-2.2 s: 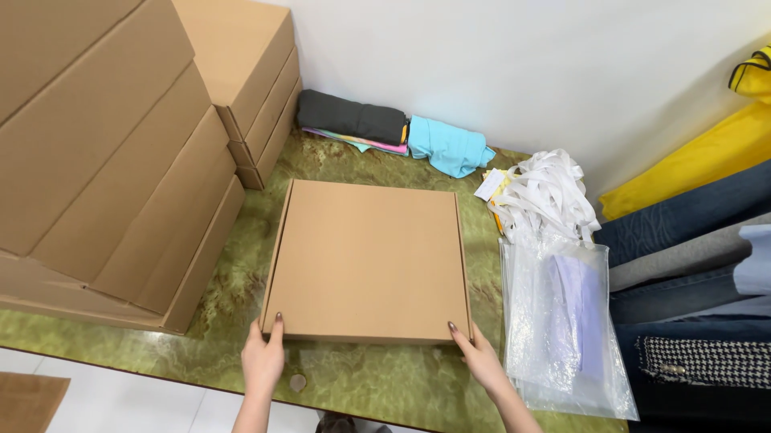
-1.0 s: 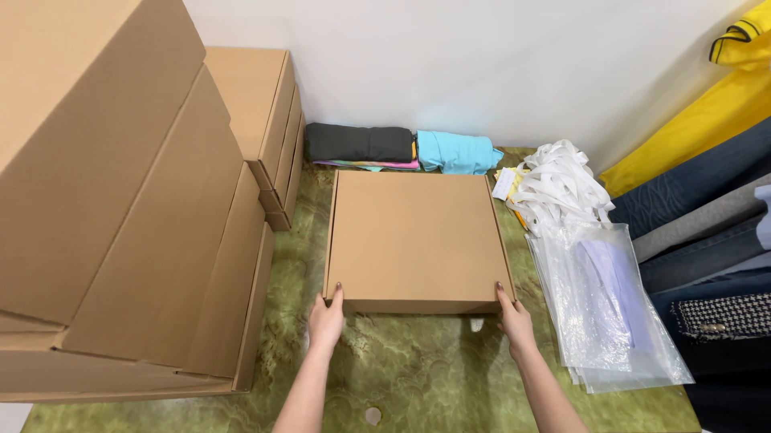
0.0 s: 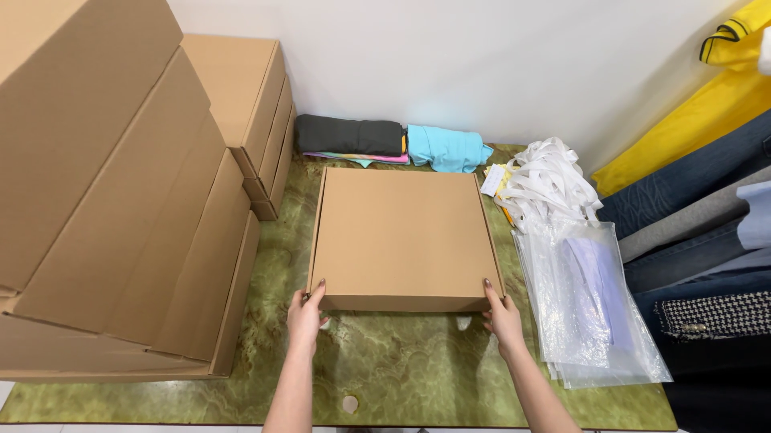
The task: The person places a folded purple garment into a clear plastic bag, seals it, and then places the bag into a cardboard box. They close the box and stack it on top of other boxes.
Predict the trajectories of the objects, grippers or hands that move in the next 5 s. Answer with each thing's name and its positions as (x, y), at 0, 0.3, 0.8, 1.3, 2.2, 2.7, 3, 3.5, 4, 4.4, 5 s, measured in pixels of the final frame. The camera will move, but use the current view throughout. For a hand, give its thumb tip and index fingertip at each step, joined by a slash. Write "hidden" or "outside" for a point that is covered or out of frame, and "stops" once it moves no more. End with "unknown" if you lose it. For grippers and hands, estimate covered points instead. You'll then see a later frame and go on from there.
brown cardboard mailer box: (404, 238) (403, 239) (402, 252) (404, 239) (392, 211) (391, 211) (392, 210) (386, 209) (388, 203) stops
left hand: (326, 282)/(312, 290) (323, 283)/(300, 284) (321, 293)/(317, 330) (304, 259)/(288, 262) (372, 281)/(362, 278) (371, 283)/(363, 282) (371, 283)/(363, 282) (370, 285)/(363, 275) (518, 281)/(524, 274) (569, 294)/(551, 281) (585, 305)/(561, 290)
right hand: (483, 283)/(491, 298) (488, 285)/(507, 293) (485, 294)/(495, 303) (512, 283)/(523, 254) (526, 74)/(550, 63) (478, 51)/(520, 12) (460, 86)/(498, 51) (537, 290)/(539, 284) (632, 377)/(649, 379) (633, 313)/(651, 322) (619, 293)/(626, 306)

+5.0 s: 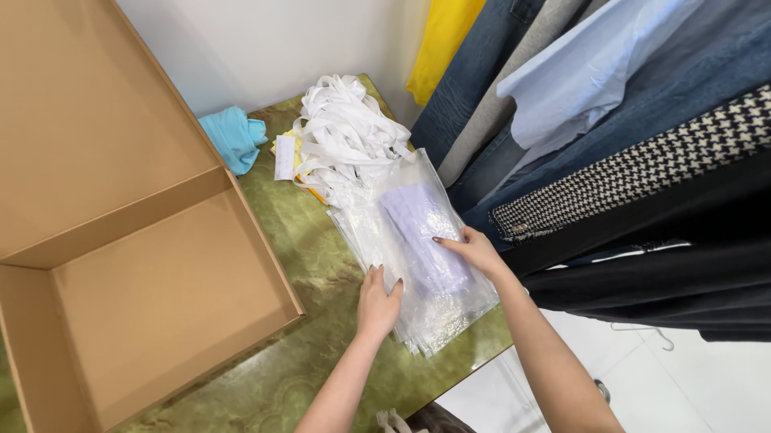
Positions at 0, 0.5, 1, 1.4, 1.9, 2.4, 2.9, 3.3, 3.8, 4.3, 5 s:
brown cardboard mailer box: (139, 265) (139, 265) (139, 265) (139, 265) (139, 265) (139, 265) (139, 265) (139, 265) (159, 238) (149, 235) (176, 268)
purple garment in clear plastic bag: (424, 241) (418, 244) (416, 249) (428, 244) (210, 258) (116, 309) (108, 293) stops
left hand: (400, 281)/(380, 268) (398, 282)/(383, 270) (392, 279)/(384, 270) (368, 274)/(350, 262) (98, 380)/(84, 371) (85, 393)/(63, 382) (104, 375)/(65, 361) outside outside outside outside
right hand: (434, 243)/(449, 245) (417, 239)/(426, 236) (422, 245)/(429, 240) (446, 240)/(453, 234) (230, 235)/(227, 222) (128, 285)/(131, 271) (95, 319)/(92, 280) (116, 163)/(83, 116) (161, 82)/(183, 94) (158, 95)/(179, 120) (202, 194)/(209, 186)

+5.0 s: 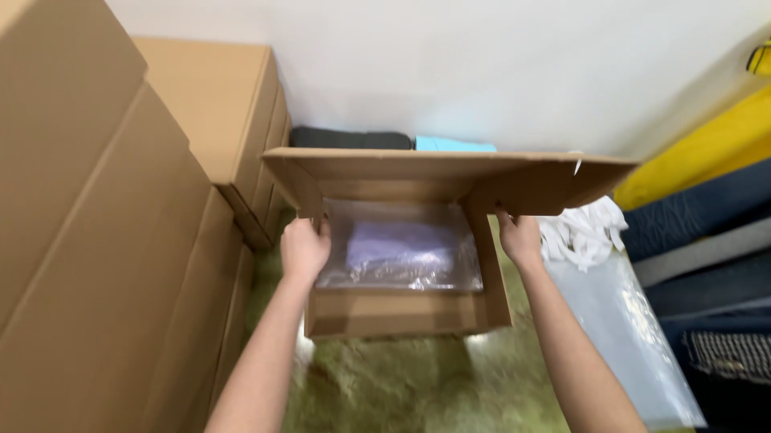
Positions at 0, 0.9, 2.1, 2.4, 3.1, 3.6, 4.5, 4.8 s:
brown cardboard mailer box: (407, 247) (412, 277) (403, 286) (403, 297) (435, 244) (440, 212) stops
left hand: (321, 222)/(314, 225) (296, 383)/(320, 334) (326, 319)/(306, 287) (320, 336)/(308, 301) (282, 266)/(279, 219) (295, 206)/(306, 229) (299, 209)/(296, 189) (302, 216)/(282, 152)
right hand: (501, 207)/(500, 203) (544, 367)/(541, 317) (484, 314)/(524, 293) (497, 331)/(525, 305) (614, 252)/(590, 220) (605, 192)/(619, 235) (591, 192)/(587, 211) (576, 196)/(568, 197)

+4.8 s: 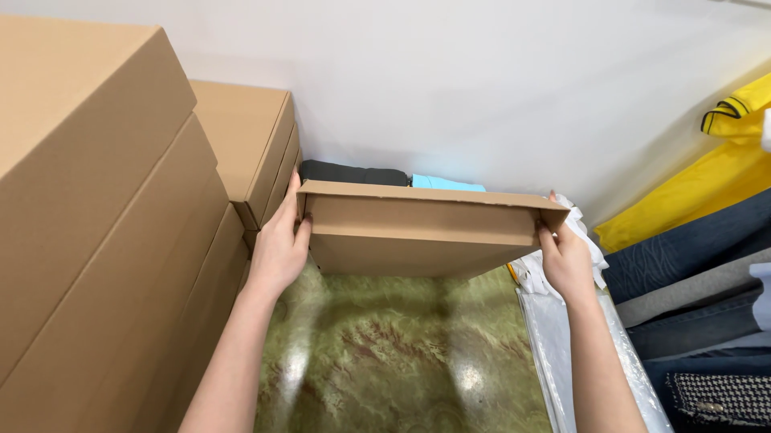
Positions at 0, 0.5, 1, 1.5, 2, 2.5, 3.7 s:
brown cardboard mailer box: (422, 233) (423, 227) (414, 216) (413, 213) (417, 232) (400, 290) (394, 307)
left hand: (305, 219)/(294, 168) (323, 204)/(327, 187) (369, 175)/(358, 165) (363, 156)/(351, 143) (349, 201)/(332, 188) (325, 327)/(315, 301) (326, 330)/(309, 301)
right hand: (535, 221)/(531, 223) (542, 206)/(525, 193) (470, 182)/(473, 165) (451, 158)/(470, 148) (481, 211)/(522, 189) (466, 354)/(510, 306) (463, 342)/(476, 332)

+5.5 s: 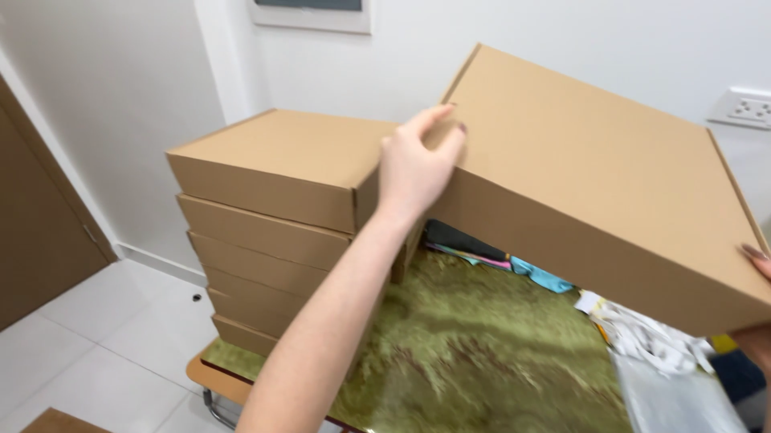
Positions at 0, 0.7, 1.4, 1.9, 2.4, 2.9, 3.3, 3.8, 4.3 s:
brown cardboard mailer box: (590, 192) (261, 114) (252, 109) (315, 137) (315, 137) hidden hidden hidden hidden
left hand: (457, 132)/(451, 110) (148, 57)/(158, 62) (235, 83)/(232, 79) (436, 160)/(420, 141) (518, 382)/(502, 361) (526, 385)/(509, 359) (550, 392)/(536, 362) (555, 386)/(542, 360) (556, 387)/(543, 362)
right hand: (735, 240)/(719, 231) (337, 88)/(366, 82) (333, 111)/(355, 84) (452, 186)/(469, 153) (583, 356)/(592, 340) (603, 397)/(628, 385) (649, 429)/(667, 422) (663, 432)/(670, 423) outside/(673, 427)

